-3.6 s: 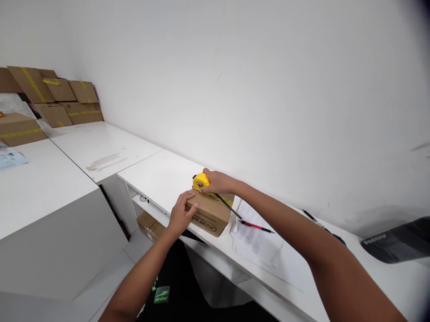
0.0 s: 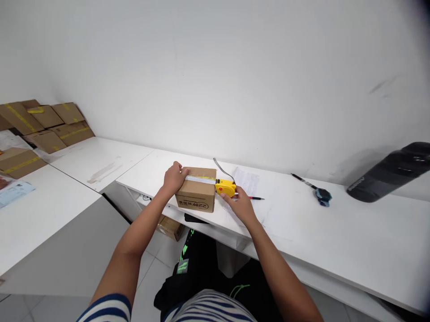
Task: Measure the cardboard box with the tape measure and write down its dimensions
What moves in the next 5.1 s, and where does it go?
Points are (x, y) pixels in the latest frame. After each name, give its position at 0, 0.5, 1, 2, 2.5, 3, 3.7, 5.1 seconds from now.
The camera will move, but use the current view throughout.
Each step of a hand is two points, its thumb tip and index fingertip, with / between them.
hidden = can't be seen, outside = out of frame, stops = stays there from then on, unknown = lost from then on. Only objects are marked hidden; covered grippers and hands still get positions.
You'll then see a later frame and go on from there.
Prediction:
small cardboard box with yellow tape: (196, 190) (196, 190) (196, 190) (196, 190) (196, 190) (196, 190) (196, 190) (181, 177)
yellow tape measure: (226, 188) (227, 188) (228, 194) (230, 193) (239, 176) (249, 178) (230, 185) (201, 162)
left hand: (188, 169)/(182, 168) (183, 171)/(180, 175) (185, 182)/(184, 182) (177, 178)/(176, 181) (164, 157)/(165, 158) (169, 153)/(168, 153) (213, 178)/(218, 182) (199, 191)/(192, 177)
right hand: (222, 193)/(228, 188) (226, 191)/(229, 183) (226, 198)/(230, 192) (228, 197)/(233, 191) (240, 180)/(243, 170) (255, 187)/(259, 177) (241, 191)/(230, 186) (197, 164)/(204, 155)

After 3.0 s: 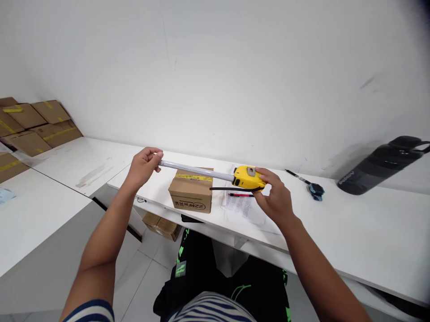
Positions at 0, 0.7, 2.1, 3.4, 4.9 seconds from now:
small cardboard box with yellow tape: (191, 190) (191, 190) (176, 178) (193, 193) (198, 188)
yellow tape measure: (248, 178) (228, 185) (197, 162) (186, 165) (214, 165)
left hand: (162, 154)/(162, 154) (210, 180)/(215, 183) (195, 192)/(188, 178) (182, 185)/(183, 180) (195, 204)/(185, 193)
right hand: (253, 186)/(257, 177) (240, 191)/(228, 187) (192, 164)/(200, 155) (184, 169)/(186, 160) (208, 166)/(217, 156)

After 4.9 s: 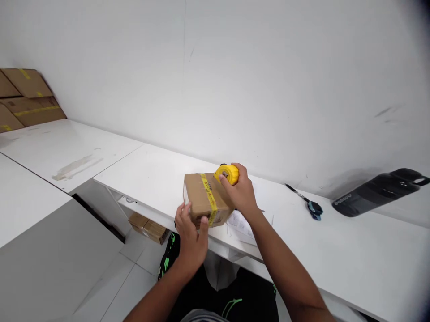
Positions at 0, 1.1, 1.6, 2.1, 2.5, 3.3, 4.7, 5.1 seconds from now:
small cardboard box with yellow tape: (207, 199) (206, 199) (202, 195) (194, 188) (188, 184) (190, 195) (188, 179) (188, 179)
yellow tape measure: (227, 174) (235, 213) (246, 191) (228, 189) (220, 181) (176, 171) (237, 284) (223, 252)
stack of handwritten paper sheets: (245, 224) (245, 224) (245, 224) (245, 224) (245, 224) (245, 224) (245, 224) (257, 211)
left hand: (202, 218)/(191, 203) (186, 188)/(184, 191) (183, 185)/(181, 188) unknown
right hand: (221, 176)/(230, 165) (231, 220)/(233, 201) (238, 198)/(252, 184) (229, 186)/(231, 183) (219, 178)/(221, 177) (173, 179)/(173, 167) (238, 305)/(249, 266) (263, 220)/(257, 207)

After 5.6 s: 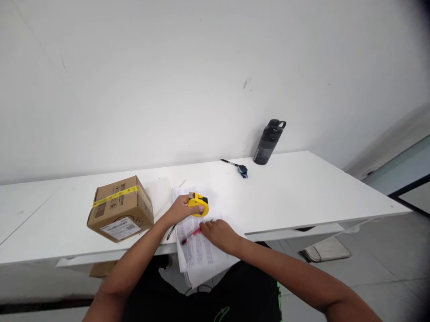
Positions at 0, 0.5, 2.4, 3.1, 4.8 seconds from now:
small cardboard box with yellow tape: (121, 208) (121, 208) (121, 208) (121, 208) (123, 221)
yellow tape measure: (198, 205) (202, 209) (204, 208) (203, 206) (99, 198)
red and black pen: (193, 234) (209, 180) (209, 180) (209, 179) (182, 204)
stack of handwritten paper sheets: (203, 241) (203, 232) (208, 239) stops
left hand: (202, 210)/(201, 208) (207, 214)/(200, 214) (209, 213)/(202, 213) (209, 212)/(203, 213) (76, 230)/(59, 218)
right hand: (204, 233)/(204, 232) (201, 173)/(199, 180) (201, 180)/(205, 187) (202, 179)/(206, 186) (92, 215)/(105, 192)

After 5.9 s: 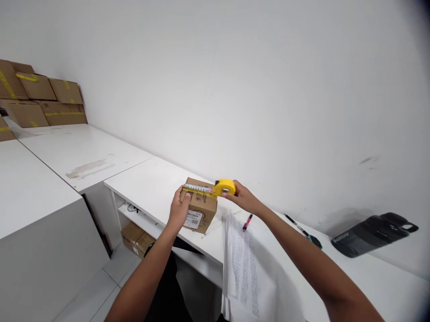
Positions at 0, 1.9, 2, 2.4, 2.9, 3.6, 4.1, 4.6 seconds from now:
small cardboard box with yellow tape: (199, 205) (213, 218) (211, 232) (209, 208) (203, 215) (206, 210) (205, 208) (204, 196)
yellow tape measure: (225, 188) (256, 197) (250, 202) (240, 205) (199, 186) (235, 205) (241, 204) (302, 211)
left hand: (188, 190)/(184, 183) (192, 216)/(189, 211) (187, 231)/(187, 226) (182, 199)/(180, 198) (192, 199)/(190, 193) (192, 197)/(192, 189) (191, 195)/(191, 188) (194, 187)/(194, 181)
right hand: (222, 192)/(225, 189) (254, 201)/(250, 198) (249, 203)/(243, 201) (236, 209)/(239, 204) (198, 190)/(204, 187) (231, 213)/(238, 207) (239, 213)/(243, 205) (306, 212)/(300, 213)

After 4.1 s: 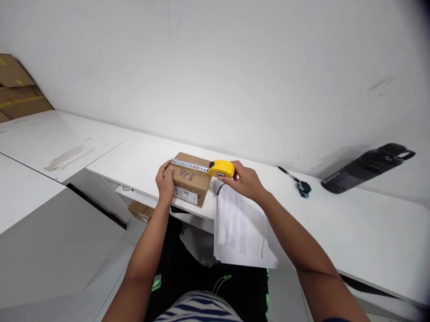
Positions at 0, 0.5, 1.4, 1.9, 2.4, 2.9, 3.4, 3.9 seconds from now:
small cardboard box with yellow tape: (190, 179) (190, 168) (196, 154) stops
yellow tape measure: (222, 169) (285, 163) (263, 204) (262, 204) (266, 206) (265, 206) (266, 207) (265, 202)
red and black pen: (241, 181) (241, 181) (238, 173) (269, 176) (270, 177) stops
left hand: (171, 170)/(171, 162) (173, 160)/(173, 154) (267, 209)/(263, 205) (267, 210)/(264, 207) (270, 211)/(269, 208) (269, 212)/(270, 209) (267, 215)/(275, 212) (267, 207)/(270, 206)
right hand: (219, 178)/(225, 169) (289, 163)/(284, 165) (247, 175)/(238, 173) (263, 171)/(252, 175) (256, 173)/(252, 181) (257, 173)/(254, 180) stops

